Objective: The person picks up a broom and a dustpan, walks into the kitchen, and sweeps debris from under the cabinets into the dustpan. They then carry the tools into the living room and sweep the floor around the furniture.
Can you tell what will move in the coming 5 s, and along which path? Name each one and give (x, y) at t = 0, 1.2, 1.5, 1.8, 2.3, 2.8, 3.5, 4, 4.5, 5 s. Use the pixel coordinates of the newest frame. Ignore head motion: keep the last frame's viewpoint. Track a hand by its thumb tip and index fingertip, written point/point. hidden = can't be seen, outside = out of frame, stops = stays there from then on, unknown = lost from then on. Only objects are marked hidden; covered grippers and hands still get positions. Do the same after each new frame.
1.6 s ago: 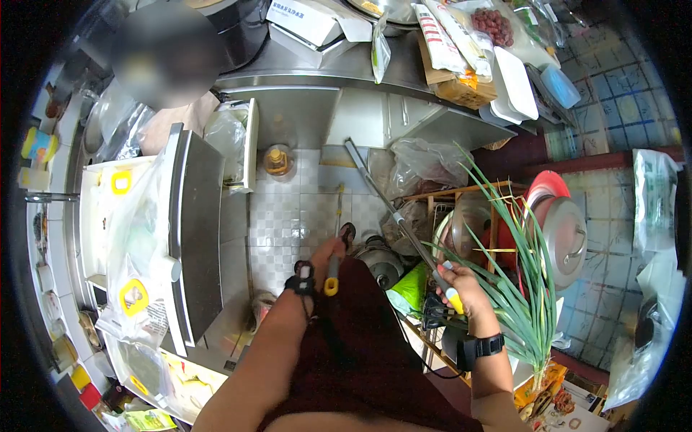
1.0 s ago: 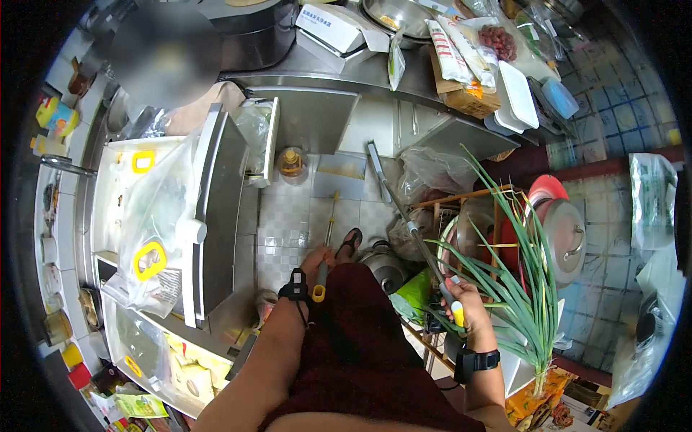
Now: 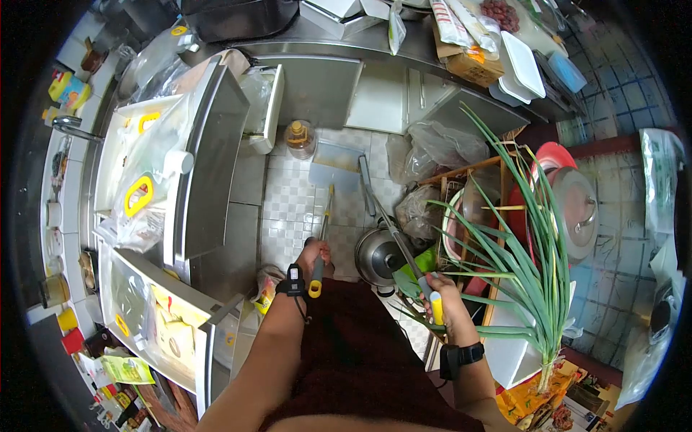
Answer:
gray dustpan with long handle: (335, 168) (337, 332) (336, 347) (349, 360) (390, 383) (410, 387) (437, 381) (453, 382) (483, 380) (525, 381)
gray squeegee broom with yellow grip: (395, 232) (401, 403) (402, 417) (423, 420) (459, 418) (465, 422) (481, 424) (497, 417) (505, 412) (522, 411)
left hand: (327, 240)/(324, 244) (313, 382)/(310, 389) (313, 393)/(311, 400) (325, 405)/(323, 412) (359, 425)/outside (366, 430)/outside (378, 424)/(375, 422) outside (436, 426)/(434, 423) (493, 405)/(493, 403)
right hand: (430, 276)/(425, 279) (422, 414)/(418, 411) (423, 431)/(419, 428) outside (479, 431)/(475, 429) outside outside outside (502, 430)/(499, 428) (516, 426)/(513, 423)

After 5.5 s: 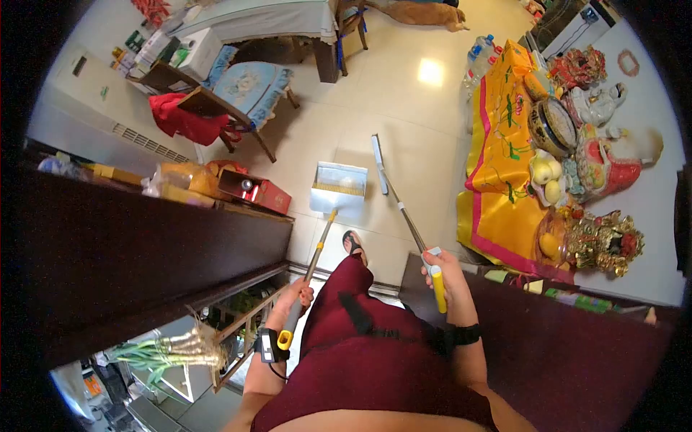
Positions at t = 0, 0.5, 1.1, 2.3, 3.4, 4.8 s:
gray dustpan with long handle: (338, 190) (355, 109) (343, 83) outside outside outside
gray squeegee broom with yellow grip: (407, 217) (420, 123) (413, 84) (475, 13) outside outside
left hand: (307, 283)/(305, 284) (334, 192)/(334, 192) (372, 136)/(374, 137) (412, 8)/(412, 8) outside outside
right hand: (427, 253)/(426, 254) (445, 140)/(448, 146) (440, 70)/(444, 76) (488, 22)/(487, 26) outside outside

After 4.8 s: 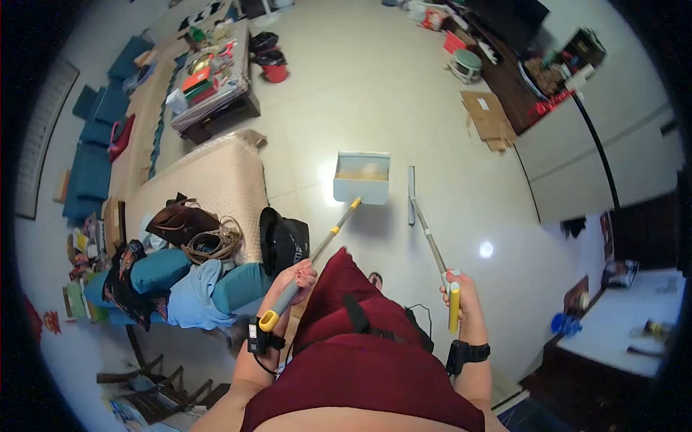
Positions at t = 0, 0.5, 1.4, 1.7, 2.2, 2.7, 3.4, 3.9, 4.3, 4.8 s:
gray dustpan with long handle: (361, 178) (321, 59) outside outside outside outside outside outside outside outside
gray squeegee broom with yellow grip: (430, 238) (374, 86) (339, 2) outside outside outside stops
left hand: (306, 263)/(302, 270) (293, 111)/(291, 113) (287, 5)/(286, 4) outside outside outside outside outside outside outside
right hand: (449, 272)/(447, 272) (401, 96)/(401, 103) outside/(355, 4) outside outside outside outside outside stops

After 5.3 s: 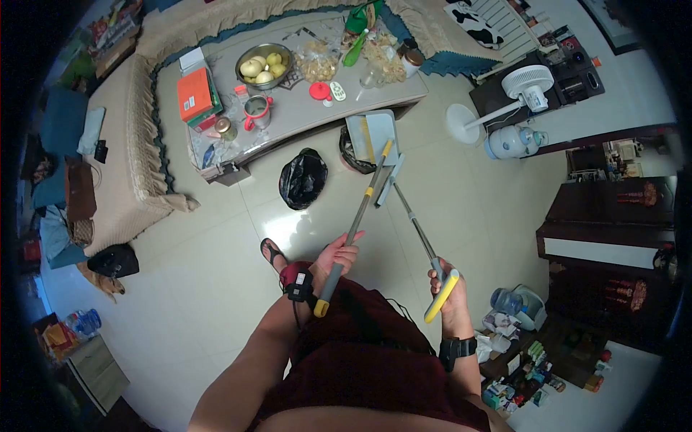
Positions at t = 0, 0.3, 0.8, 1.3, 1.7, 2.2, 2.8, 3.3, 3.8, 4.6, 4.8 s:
gray dustpan with long handle: (373, 137) (373, 137) (372, 137) (371, 140) (375, 139) (381, 136) (390, 140) (409, 163) (352, 251) (209, 348) (184, 357)
gray squeegee broom with yellow grip: (416, 224) (417, 222) (419, 221) (419, 224) (420, 226) (420, 227) (425, 226) (432, 240) (404, 282) (255, 375) (223, 367)
left hand: (346, 235)/(364, 233) (345, 236)/(365, 236) (343, 237)/(362, 238) (346, 240)/(363, 241) (348, 238)/(365, 239) (348, 236)/(363, 238) (349, 241)/(364, 245) (345, 275)/(355, 284) (293, 351)/(298, 354) (231, 386)/(231, 389) (214, 388)/(217, 390)
right hand: (446, 260)/(440, 260) (447, 260)/(441, 260) (446, 259)/(441, 259) (449, 262)/(443, 260) (449, 264)/(443, 262) (451, 262)/(444, 261) (456, 264)/(449, 262) (456, 270)/(450, 269) (428, 308)/(421, 304) (270, 378)/(274, 377) (237, 372)/(241, 370)

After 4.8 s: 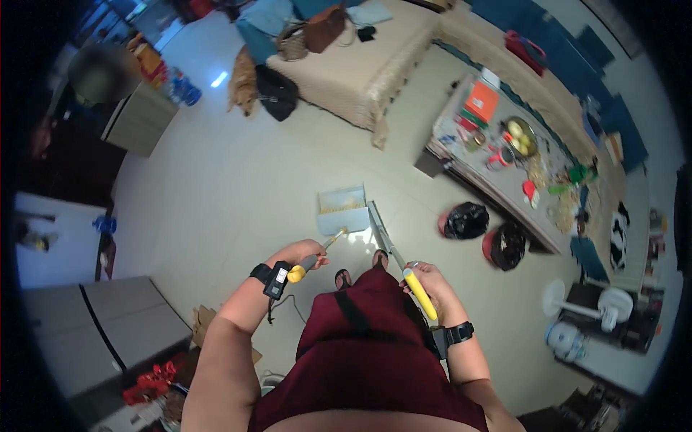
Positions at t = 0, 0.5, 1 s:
gray dustpan with long handle: (343, 210) (258, 187) (169, 190)
gray squeegee broom with yellow grip: (395, 253) (320, 199) (184, 171)
left hand: (324, 254)/(324, 258) (247, 213)/(250, 213) (165, 189)/(170, 188)
right hand: (407, 268)/(404, 270) (325, 206)/(328, 212) (186, 159)/(189, 168)

